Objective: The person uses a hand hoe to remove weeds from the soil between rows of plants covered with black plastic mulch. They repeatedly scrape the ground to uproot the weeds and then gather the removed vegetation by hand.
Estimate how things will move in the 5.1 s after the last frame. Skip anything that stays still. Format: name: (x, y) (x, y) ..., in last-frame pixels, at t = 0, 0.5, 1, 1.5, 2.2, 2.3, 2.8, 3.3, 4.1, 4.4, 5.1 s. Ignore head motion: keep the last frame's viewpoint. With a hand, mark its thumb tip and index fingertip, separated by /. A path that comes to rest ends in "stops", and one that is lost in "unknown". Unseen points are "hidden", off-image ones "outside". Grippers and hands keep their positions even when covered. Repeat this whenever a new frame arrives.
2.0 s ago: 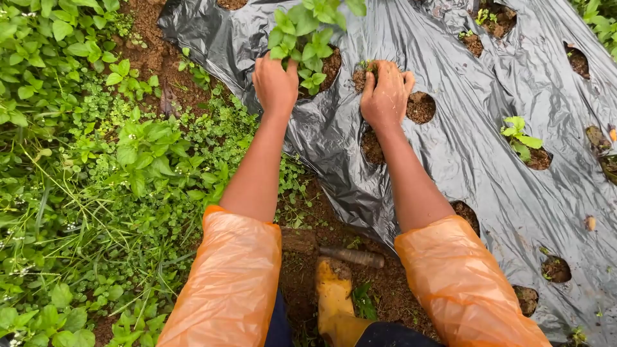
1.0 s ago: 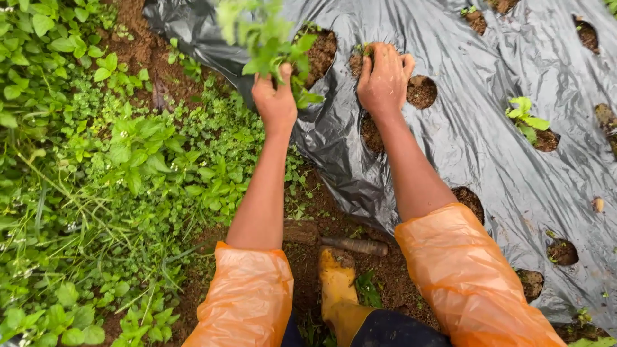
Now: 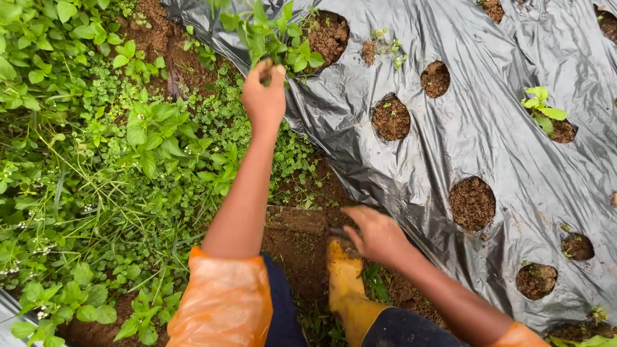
hand hoe with flat muddy blade: (318, 226) (323, 234) (339, 208) (332, 116) (314, 124) (319, 122) (324, 123) (324, 126) (308, 222) (321, 212) (323, 177)
large broad-leaved weed: (255, 29) (217, 8) hidden hidden hidden hidden hidden hidden hidden hidden hidden
small leafy weed: (303, 55) (303, 55) (290, 71) (282, 74) (279, 89) (282, 92) (274, 82) (274, 68) (161, 275) (164, 269) (164, 269)
left hand: (281, 69)/(270, 61) (270, 50)/(273, 42) (280, 68)/(271, 60) (280, 70)/(274, 64) (280, 75)/(276, 64) (271, 77)/(276, 66) (267, 68)/(263, 60) (251, 56)/(247, 50) (157, 301)/(150, 299) (177, 307)/(148, 295) (253, 204)/(236, 179)
right hand: (345, 227)/(342, 209) (358, 251)/(359, 244) (373, 243)/(360, 238) (354, 151)/(354, 159) (340, 157)/(347, 156) (346, 155)/(349, 162) (351, 156)/(360, 166) (347, 152)/(354, 164) (340, 252)/(342, 237) (333, 250)/(338, 232) (325, 213)/(332, 193)

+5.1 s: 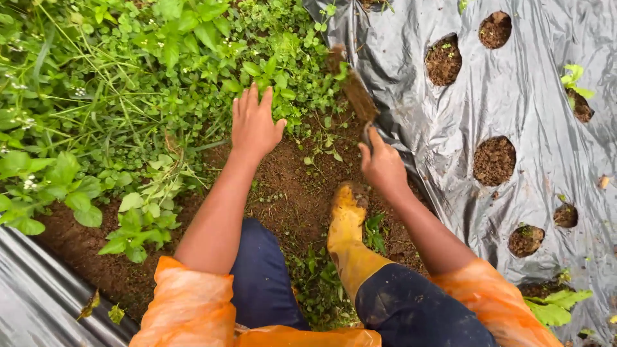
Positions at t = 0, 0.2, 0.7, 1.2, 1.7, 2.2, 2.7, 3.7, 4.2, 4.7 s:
hand hoe with flat muddy blade: (364, 108) (347, 132) (343, 157) (323, 189) stops
left hand: (284, 123)/(270, 92) (276, 124)/(265, 94) (262, 117)/(255, 100) (339, 104)/(339, 89) (338, 91)/(340, 87) (341, 107)/(341, 105) (337, 101)/(341, 98) (350, 107)/(345, 94) (344, 108)/(340, 112) (346, 104)/(345, 107)
right hand: (357, 147)/(367, 129) (347, 168)/(352, 150) (355, 193)/(358, 175) (339, 182)/(337, 167) (368, 159)/(367, 146) (374, 146)/(375, 129) (378, 146)/(378, 134) (384, 141)/(383, 129) (375, 141)/(375, 126) (340, 215)/(345, 196)

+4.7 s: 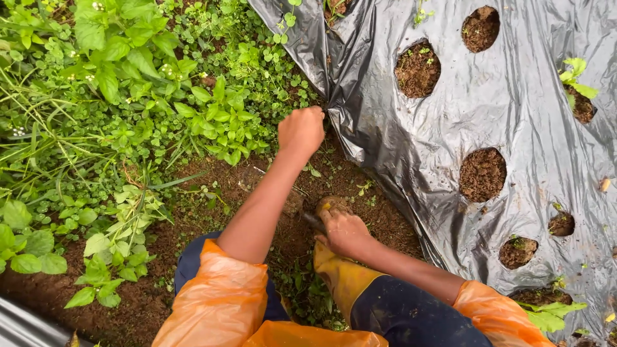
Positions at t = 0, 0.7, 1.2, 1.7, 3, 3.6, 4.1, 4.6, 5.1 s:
hand hoe with flat muddy blade: (301, 211) (315, 196) (336, 157) (349, 150) (302, 125) (306, 112) (292, 100) (283, 124) (284, 136)
left hand: (317, 119)/(317, 121) (210, 133)/(201, 109) (196, 135)/(186, 113) (194, 139)/(186, 116) (216, 143)/(196, 129) (201, 149)/(184, 127) (179, 174)/(161, 148) (175, 172)/(143, 143) (232, 161)/(211, 124)
right hand: (320, 237)/(325, 214) (345, 234)/(338, 206) (383, 202)/(352, 175) (384, 196)/(358, 162) (302, 168)/(308, 151) (305, 156)/(313, 149) (291, 133)/(300, 139) (276, 165)/(288, 160) (283, 159)/(288, 167)

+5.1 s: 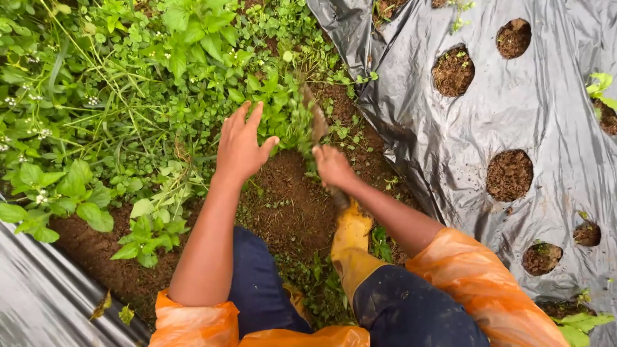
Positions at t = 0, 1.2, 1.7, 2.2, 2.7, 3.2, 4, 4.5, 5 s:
hand hoe with flat muddy blade: (318, 130) (341, 128) (356, 133) (358, 155) (362, 150) (345, 163) (361, 167) (361, 158) (360, 123)
left hand: (277, 140)/(262, 106) (255, 156)/(238, 133) (259, 156)/(243, 133) (258, 157)/(241, 133) (259, 157)/(244, 133) (258, 148)/(246, 129) (258, 146)/(246, 128) (260, 151)/(249, 130) (260, 152)/(258, 136)
right hand: (316, 150)/(318, 160) (340, 168)/(352, 168) (356, 169)/(364, 169) (360, 194)/(368, 192) (360, 187)/(369, 184) (356, 198)/(359, 199) (372, 204)/(380, 196) (364, 195)/(372, 189) (356, 160)/(360, 156)

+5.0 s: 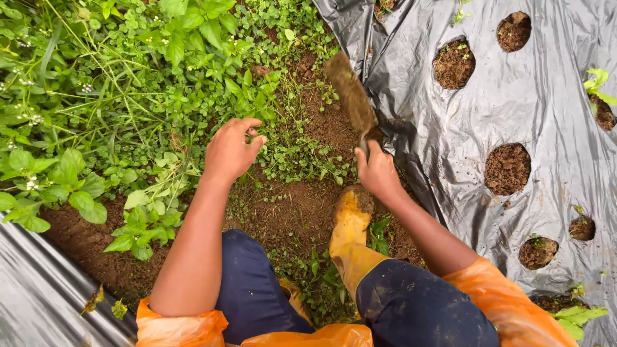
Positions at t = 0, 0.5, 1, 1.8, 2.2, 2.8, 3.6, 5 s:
hand hoe with flat muddy blade: (361, 116) (355, 85) (348, 89) (344, 76) (344, 85) (337, 80) (327, 84) (329, 117)
left hand: (260, 141)/(258, 126) (262, 137)/(260, 126) (261, 137)/(258, 127) (261, 139)/(249, 118) (259, 129)/(244, 109) (269, 134)/(253, 113) (248, 133)/(232, 115) (245, 150)/(231, 125)
right hand: (356, 152)/(360, 149) (346, 124)/(356, 119) (340, 129)/(344, 129) (337, 111)/(344, 113) (337, 122)/(341, 126) (329, 111)/(334, 116) (327, 115)/(332, 116) (325, 159)/(335, 158)

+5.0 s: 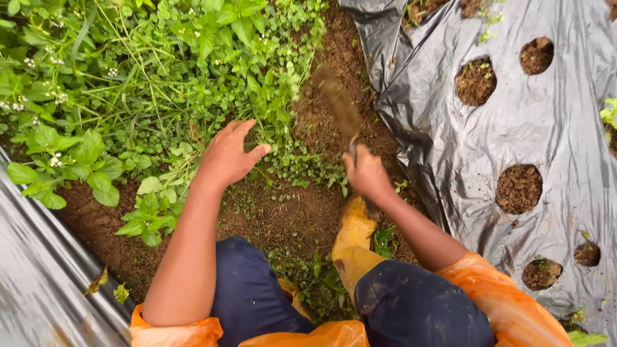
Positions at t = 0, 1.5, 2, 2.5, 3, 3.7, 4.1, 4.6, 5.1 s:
hand hoe with flat muddy blade: (347, 123) (338, 83) (347, 58) (327, 73) (322, 69) (319, 67) (288, 128) (338, 96) (307, 145)
left hand: (266, 148)/(253, 123) (269, 150)/(255, 127) (269, 147)/(258, 124) (255, 148)/(243, 126) (257, 150)/(243, 128) (255, 149)/(240, 125) (244, 139)/(228, 118) (243, 152)/(227, 128) (240, 155)/(229, 130)
right hand: (339, 165)/(349, 165) (336, 111)/(339, 117) (337, 87)/(338, 94) (324, 103)/(328, 107) (321, 98)/(325, 104) (317, 98)/(319, 105) (300, 164)/(307, 159) (340, 118)/(340, 127) (318, 165)/(323, 170)

